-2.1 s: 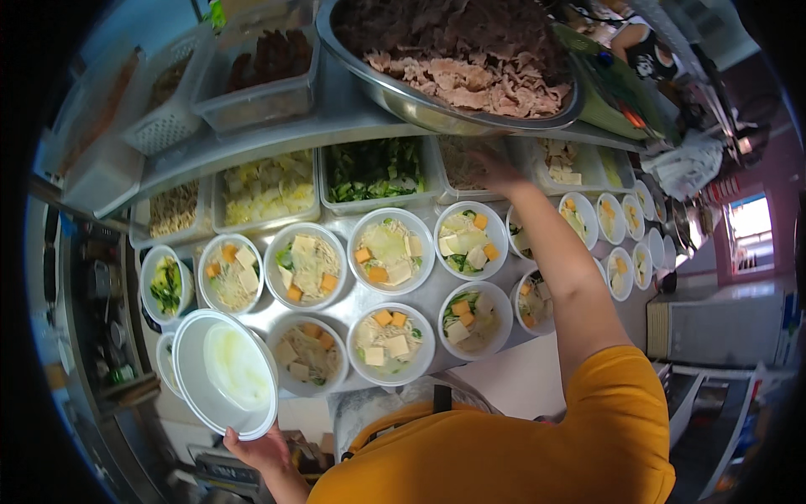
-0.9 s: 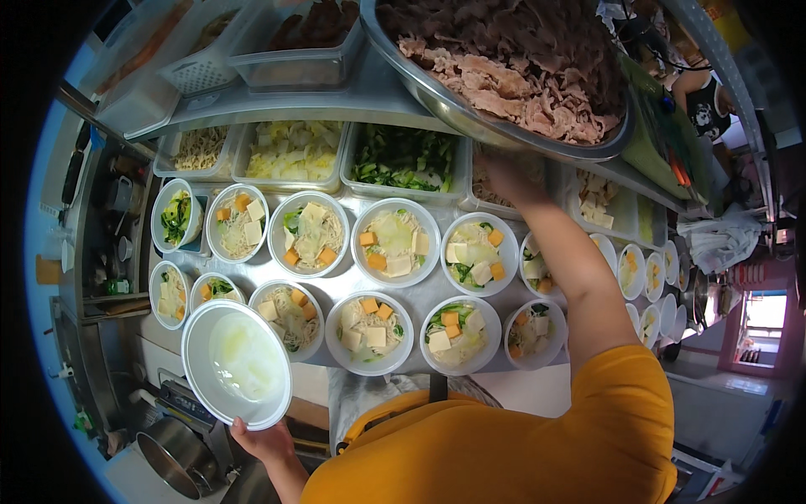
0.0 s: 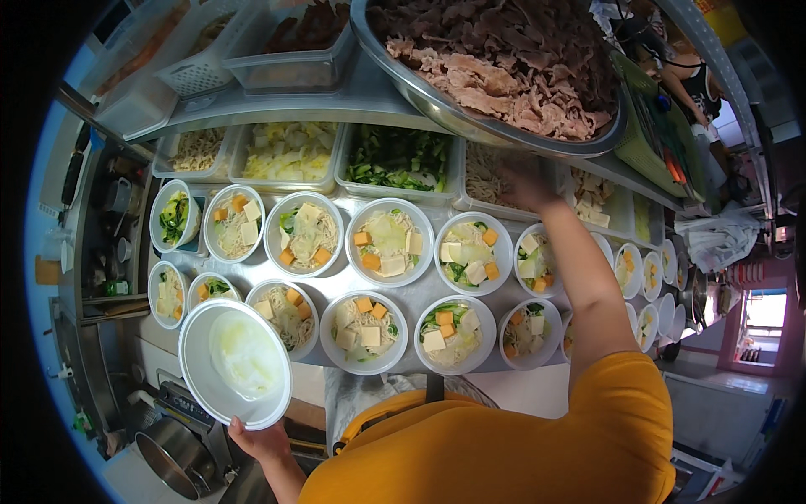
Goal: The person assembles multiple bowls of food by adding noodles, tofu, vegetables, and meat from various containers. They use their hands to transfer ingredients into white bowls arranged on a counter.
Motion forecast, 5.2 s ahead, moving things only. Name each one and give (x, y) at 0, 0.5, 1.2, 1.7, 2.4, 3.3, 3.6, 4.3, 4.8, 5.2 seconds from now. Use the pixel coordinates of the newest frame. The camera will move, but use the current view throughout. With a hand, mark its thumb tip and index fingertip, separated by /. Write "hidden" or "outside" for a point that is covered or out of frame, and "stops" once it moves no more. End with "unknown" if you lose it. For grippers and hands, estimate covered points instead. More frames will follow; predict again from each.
white plastic bowl with wet residue: (236, 364) (234, 364) (226, 356) (176, 357) (156, 357) hidden hidden hidden (152, 356) (149, 355)
handful of pale noodle-like strands: hidden (523, 175) (514, 192) (197, 210) (178, 206) stops
pale green vegetable slices: (239, 349) (240, 350) (224, 347) (171, 353) (153, 346) hidden hidden hidden (148, 347) (146, 343)
left hand: (231, 417)/(234, 384) (229, 419)/(231, 385) (220, 411)/(222, 374) (170, 399)/(174, 371) (151, 394)/(157, 372) unknown
right hand: (506, 193)/(499, 165) (534, 166)/(532, 160) (529, 187)/(517, 174) (204, 192)/(201, 191) (179, 198)/(179, 196) (200, 190)/(202, 183) (193, 210)/(202, 205) (192, 233)/(192, 229) (187, 194)/(185, 188) (191, 192)/(190, 188)

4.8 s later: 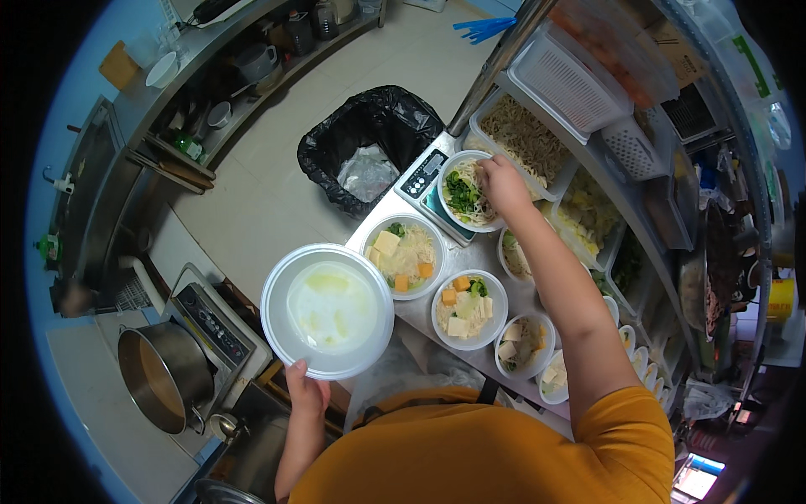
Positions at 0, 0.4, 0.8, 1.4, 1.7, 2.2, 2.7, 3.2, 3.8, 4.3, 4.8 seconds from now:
white plastic bowl with wet residue: (327, 311) (326, 309) (327, 311) (336, 307) (351, 293) (482, 317) (569, 374) (556, 398) (535, 384) (429, 366) (381, 353)
white tofu slices: hidden hidden hidden hidden hidden hidden hidden (648, 337) (632, 340) (476, 203) (462, 192)
pale green vegetable slices: (327, 297) (328, 292) (328, 298) (332, 294) (351, 286) (485, 320) (574, 364) (560, 386) (529, 388) (413, 361) (369, 344)
left hand: (298, 361)/(303, 327) (298, 359)/(304, 323) (297, 360)/(304, 325) (301, 355)/(306, 321) (317, 340)/(330, 306) (462, 363)/(456, 327) (565, 413)/(552, 383) (554, 438)/(542, 409) (522, 430)/(496, 396) (410, 419)/(377, 373) (356, 402)/(345, 364)
right hand: (489, 178)/(483, 168) (492, 180)/(487, 172) (504, 190)/(498, 183) (493, 207)/(495, 178) (536, 241)/(536, 234) (643, 363)/(642, 359) (652, 336)/(654, 333) (649, 324)/(653, 316) (635, 339)/(635, 335) (480, 204)/(482, 201) (470, 175)/(472, 170)

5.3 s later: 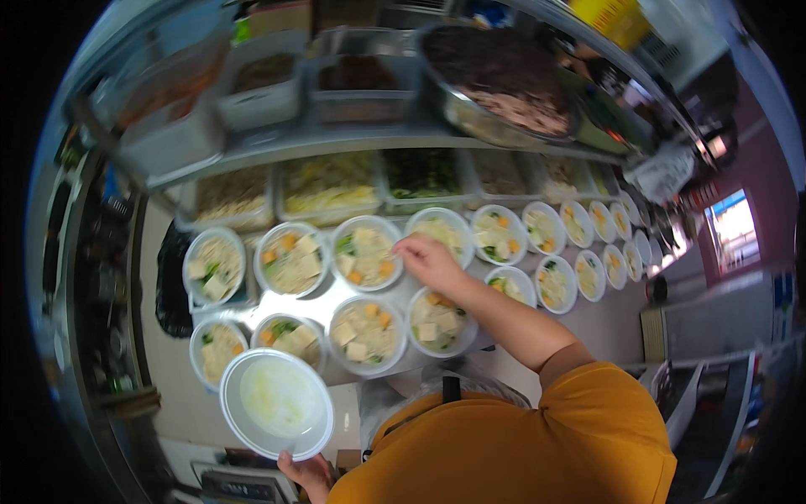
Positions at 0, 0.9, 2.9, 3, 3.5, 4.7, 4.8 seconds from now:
white plastic bowl with wet residue: (277, 404) (469, 343) (320, 398) (324, 395) (326, 386) (181, 370) (176, 366)
pale green vegetable slices: (270, 391) (463, 337) hidden hidden (337, 403) hidden hidden
left hand: (281, 451)/(277, 422) (497, 381)/(467, 364) (326, 449)/(293, 424) (327, 446)/(294, 421) (327, 431)/(293, 404) (171, 404)/(164, 374) (165, 400)/(160, 371)
right hand: (402, 253)/(396, 249) (533, 157)/(530, 152) (338, 408)/(305, 408) (340, 405)/(310, 404) (354, 399)/(345, 397) (205, 418)/(200, 404) (194, 411)/(191, 400)

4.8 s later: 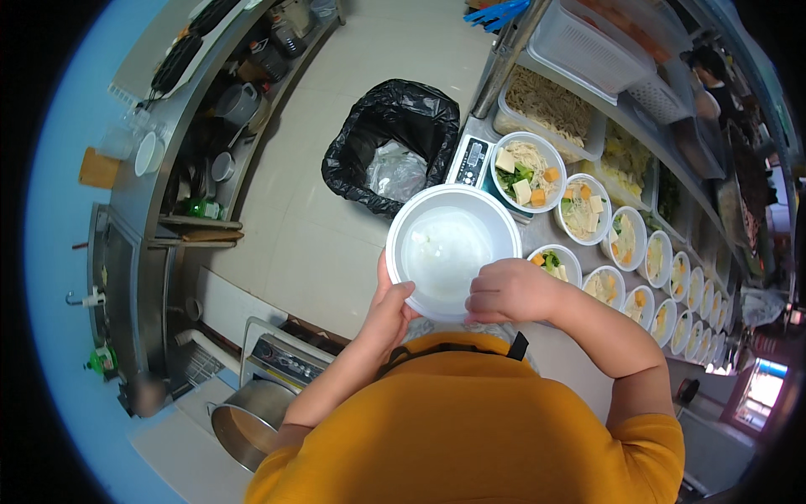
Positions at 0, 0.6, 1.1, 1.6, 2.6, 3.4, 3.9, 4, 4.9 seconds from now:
white plastic bowl with wet residue: (453, 252) (438, 239) (425, 237) (408, 236) (447, 182) (503, 163) (496, 155) (497, 156) (542, 179)
white bowl of greens and toppings: (528, 173) (528, 173) (528, 173) (528, 173) (555, 198) (623, 366) (639, 367) (640, 361) (642, 334)
white tofu slices: (515, 178) (515, 178) (515, 178) (515, 178) (539, 202) (613, 362) (631, 365) (632, 360) (630, 333)
orange pumpkin cubes: (544, 186) (544, 186) (544, 186) (555, 197) (573, 217) (622, 384) (642, 380) (644, 375) (646, 347)
pale green vegetable slices: hidden (538, 166) (528, 155) (528, 155) (569, 187) (639, 363) (653, 362) (654, 356) (656, 325)
left hand: (410, 286)/(398, 243) (394, 268)/(387, 229) (382, 269)/(372, 231) (365, 270)/(358, 236) (406, 202)/(405, 176) (473, 170)/(476, 160) (464, 162)/(469, 159) (467, 162)/(468, 161) (594, 236)/(589, 239)
right hand: (476, 316)/(477, 302) (534, 160)/(531, 149) (552, 166)/(549, 155) (540, 185)/(538, 168) (570, 239)/(568, 228) (612, 393)/(614, 384) (633, 393)/(634, 382) (635, 389)/(636, 377) (635, 364)/(634, 354)

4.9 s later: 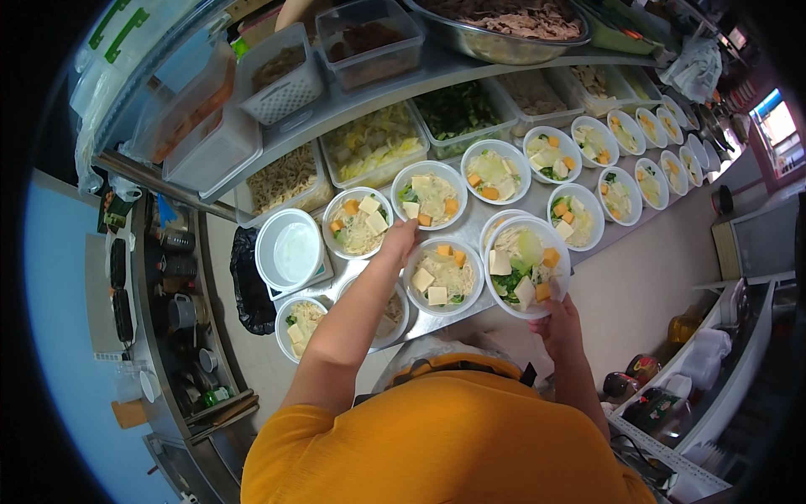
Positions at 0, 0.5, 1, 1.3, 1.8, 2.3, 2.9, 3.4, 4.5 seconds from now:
white plastic bowl with wet residue: (290, 249) (290, 249) (290, 249) (290, 249) (290, 250) (352, 251) (437, 242) (431, 238) (400, 243)
white bowl of greens and toppings: (526, 267) (469, 203) (441, 194) (429, 195) stops
white bowl of noodles, tofu and pumpkin: (428, 195) (340, 248) (255, 321) (263, 323) (240, 341) (260, 279) (291, 252) stops
white tofu slices: (513, 277) (459, 216) (435, 206) (431, 207) (424, 210) stops
orange pumpkin cubes: (547, 275) (493, 206) (459, 194) (452, 197) stops
pale green vegetable slices: (529, 247) (465, 187) (437, 183) (435, 183) stops
left hand: (415, 220)/(418, 225) (323, 286)/(330, 275) (266, 358)/(268, 346) (272, 359)/(279, 350) (256, 372)/(258, 361) (271, 309)/(276, 303) (296, 291)/(302, 288) (330, 320)/(332, 316) (344, 321)/(347, 314)
right hand: (549, 300)/(545, 289) (501, 227)/(495, 216) (468, 203)/(467, 202) (385, 243)/(393, 227) (327, 251)/(325, 245) (419, 251)/(414, 244) (498, 260)/(496, 250) (493, 251)/(491, 243) (462, 249)/(461, 243)

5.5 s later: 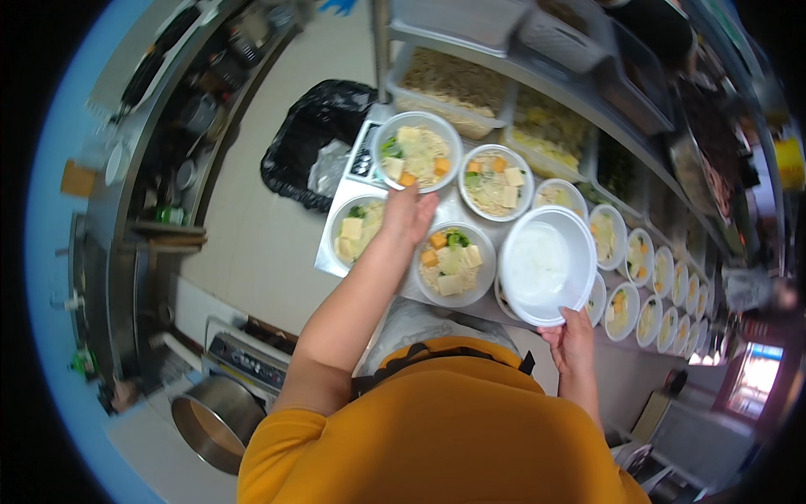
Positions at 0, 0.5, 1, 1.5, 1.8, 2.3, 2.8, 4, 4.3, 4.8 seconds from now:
white plastic bowl with wet residue: (548, 266) (535, 278) (455, 185) (424, 151) (440, 157) (440, 157) (440, 157) hidden hidden hidden
white bowl of noodles, tofu and pumpkin: (417, 152) (410, 151) (309, 174) (321, 215) (372, 208) (612, 273) (670, 350) (699, 361) (698, 349) (698, 342)
empty white plastic bowl: hidden hidden hidden (706, 346) (706, 346) (706, 346) (706, 346) (704, 360) (706, 378) (704, 375)
left hand: (411, 181)/(418, 181) (405, 176)/(394, 167) (310, 225)/(286, 196) (314, 266)/(296, 236) (359, 264)/(343, 228) (593, 304)/(590, 284) (662, 364)/(660, 344) (696, 372)/(696, 354) (695, 359)/(695, 346) (687, 341)/(682, 341)
right hand: (565, 308)/(559, 294) (550, 320)/(543, 304) (476, 218)/(467, 202) (434, 170)/(435, 166) (490, 214)/(481, 205) (632, 361)/(629, 358) (648, 401)/(645, 395) (695, 371)/(695, 367) (699, 387)/(699, 383) (699, 383)/(700, 376)

